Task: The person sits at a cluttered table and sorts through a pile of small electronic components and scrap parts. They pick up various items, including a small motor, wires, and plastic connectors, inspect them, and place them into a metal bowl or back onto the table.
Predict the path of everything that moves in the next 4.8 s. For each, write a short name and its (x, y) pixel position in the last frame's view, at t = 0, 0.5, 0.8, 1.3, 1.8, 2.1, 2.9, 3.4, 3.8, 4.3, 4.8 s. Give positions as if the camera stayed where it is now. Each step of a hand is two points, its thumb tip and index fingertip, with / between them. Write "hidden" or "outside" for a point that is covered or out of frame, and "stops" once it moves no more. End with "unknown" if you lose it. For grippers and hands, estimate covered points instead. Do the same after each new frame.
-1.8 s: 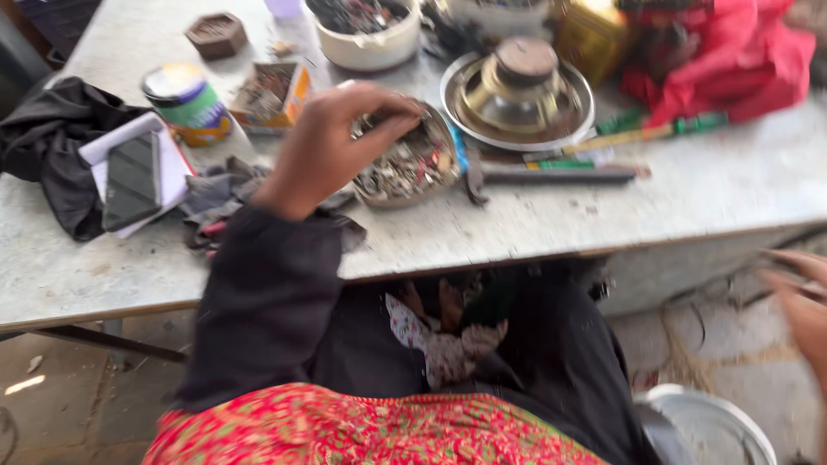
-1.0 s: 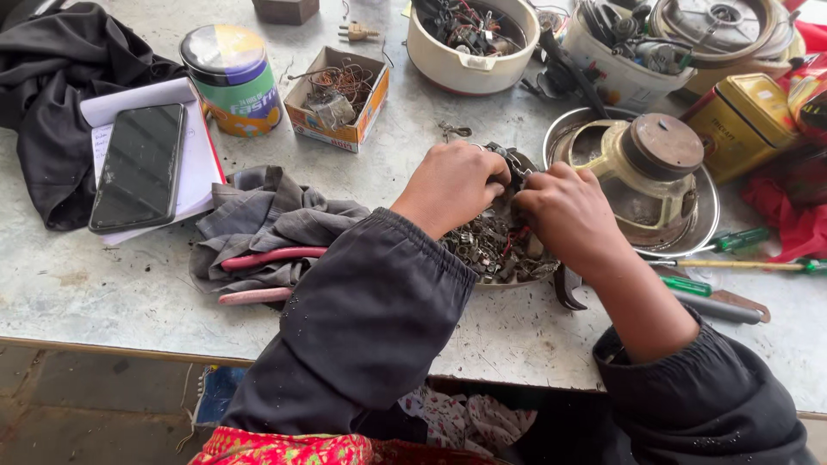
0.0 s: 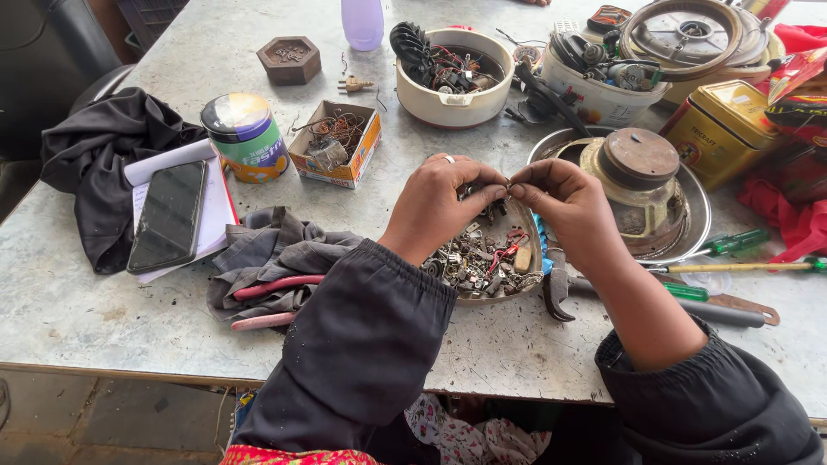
small thin metal scrap: (508, 185) (512, 187) (514, 186) (629, 206) (764, 229) hidden hidden hidden hidden hidden hidden
left hand: (501, 192)/(500, 183) (502, 186)/(504, 179) (502, 188)/(505, 176) (501, 186)/(504, 168) (469, 173)/(468, 155) (470, 168)/(470, 157) (470, 172)/(472, 158) (528, 223)/(544, 209) (478, 193)/(484, 176) (364, 130)/(359, 125) (448, 182)/(451, 172)
right hand: (521, 190)/(518, 180) (523, 189)/(515, 185) (528, 190)/(527, 175) (625, 183)/(636, 170) (763, 246)/(785, 243) (775, 439)/(794, 438) (689, 436)/(691, 424) (754, 386)/(768, 379) (493, 192)/(494, 182) (515, 181)/(508, 160) (483, 235)/(463, 230)

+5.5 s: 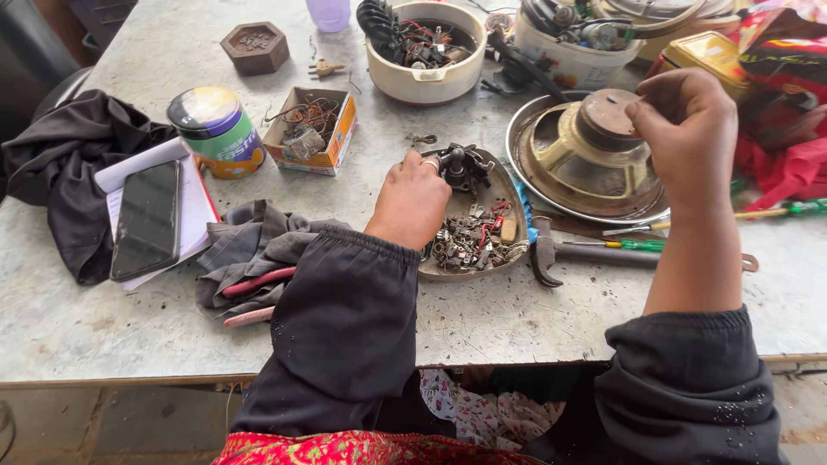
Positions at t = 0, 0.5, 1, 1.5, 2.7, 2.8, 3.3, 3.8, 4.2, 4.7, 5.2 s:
small brass contact: hidden hidden hidden (492, 166) (649, 127) (650, 125) (635, 112) (622, 114) hidden hidden hidden
small silver terminal: hidden hidden (479, 169) (483, 172) (482, 165) (482, 165) (481, 166) (480, 166) (493, 160) hidden hidden
left hand: (429, 202)/(432, 197) (463, 183)/(459, 175) (477, 180)/(478, 166) (485, 175)/(489, 150) (476, 151)/(484, 143) (476, 152)/(484, 143) (479, 155)/(486, 146) (478, 157)/(486, 145) (488, 159)/(500, 150) (471, 159)/(484, 155) (420, 144)/(419, 145)
right hand: (629, 106)/(636, 98) (656, 128)/(659, 118) (649, 108)/(649, 98) (507, 175)/(503, 161) (662, 122)/(662, 118) (664, 118)/(663, 116) (639, 116)/(642, 109) (629, 114)/(630, 105) (507, 162)/(498, 153) (488, 163)/(476, 144) (469, 190)/(477, 146)

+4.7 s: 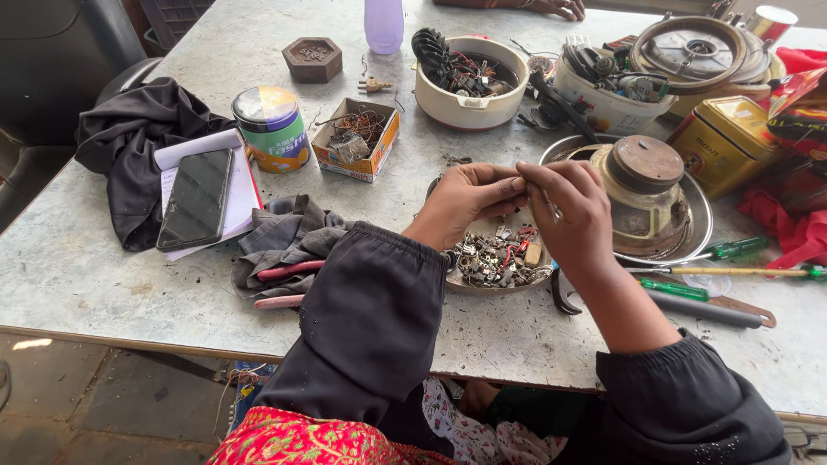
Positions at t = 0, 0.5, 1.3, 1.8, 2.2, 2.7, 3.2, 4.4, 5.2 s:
flat dark metal strip: hidden hidden hidden hidden hidden (566, 184) (658, 162) hidden hidden
left hand: (514, 180)/(525, 178) (465, 162)/(463, 163) (404, 143)/(406, 135) (463, 242)/(457, 227) (479, 237)/(476, 224) (501, 220)/(502, 207) (492, 259)/(499, 237) (499, 220)/(503, 205) (509, 183)/(510, 175)
right hand: (532, 185)/(523, 166) (510, 208)/(524, 169) (502, 237)/(486, 225) (506, 242)/(496, 228) (512, 236)/(501, 220) (590, 178)/(590, 167) (676, 150)/(684, 144) (519, 222)/(514, 200) (527, 202)/(533, 186)

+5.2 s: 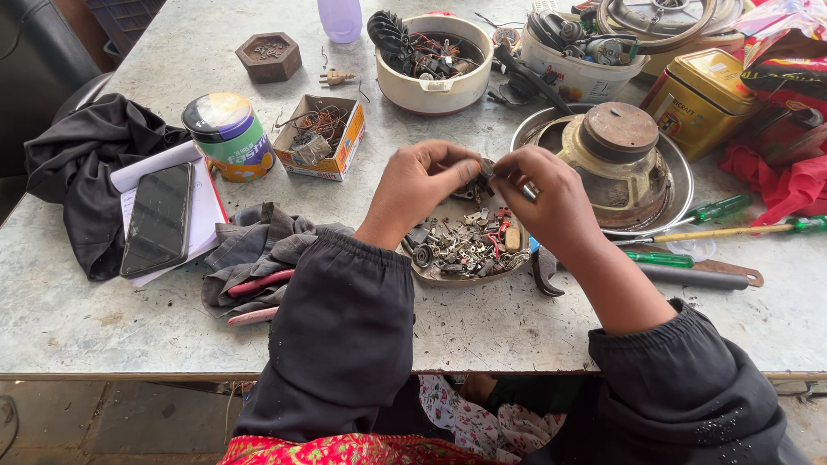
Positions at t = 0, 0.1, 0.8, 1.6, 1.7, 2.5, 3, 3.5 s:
round black plastic component: hidden hidden hidden hidden hidden (464, 207) (472, 182) (476, 161)
left hand: (472, 167)/(474, 158) (463, 160)/(465, 150) (436, 155)/(431, 153) (421, 206)/(425, 197) (413, 223)/(420, 216) (456, 216)/(455, 197) (456, 195)/(468, 167) (484, 181)/(484, 141)
right hand: (494, 185)/(498, 168) (497, 181)/(502, 161) (496, 185)/(495, 166) (442, 265)/(414, 246) (440, 268)/(419, 247) (477, 219)/(468, 192) (491, 187)/(486, 173) (497, 173)/(493, 166)

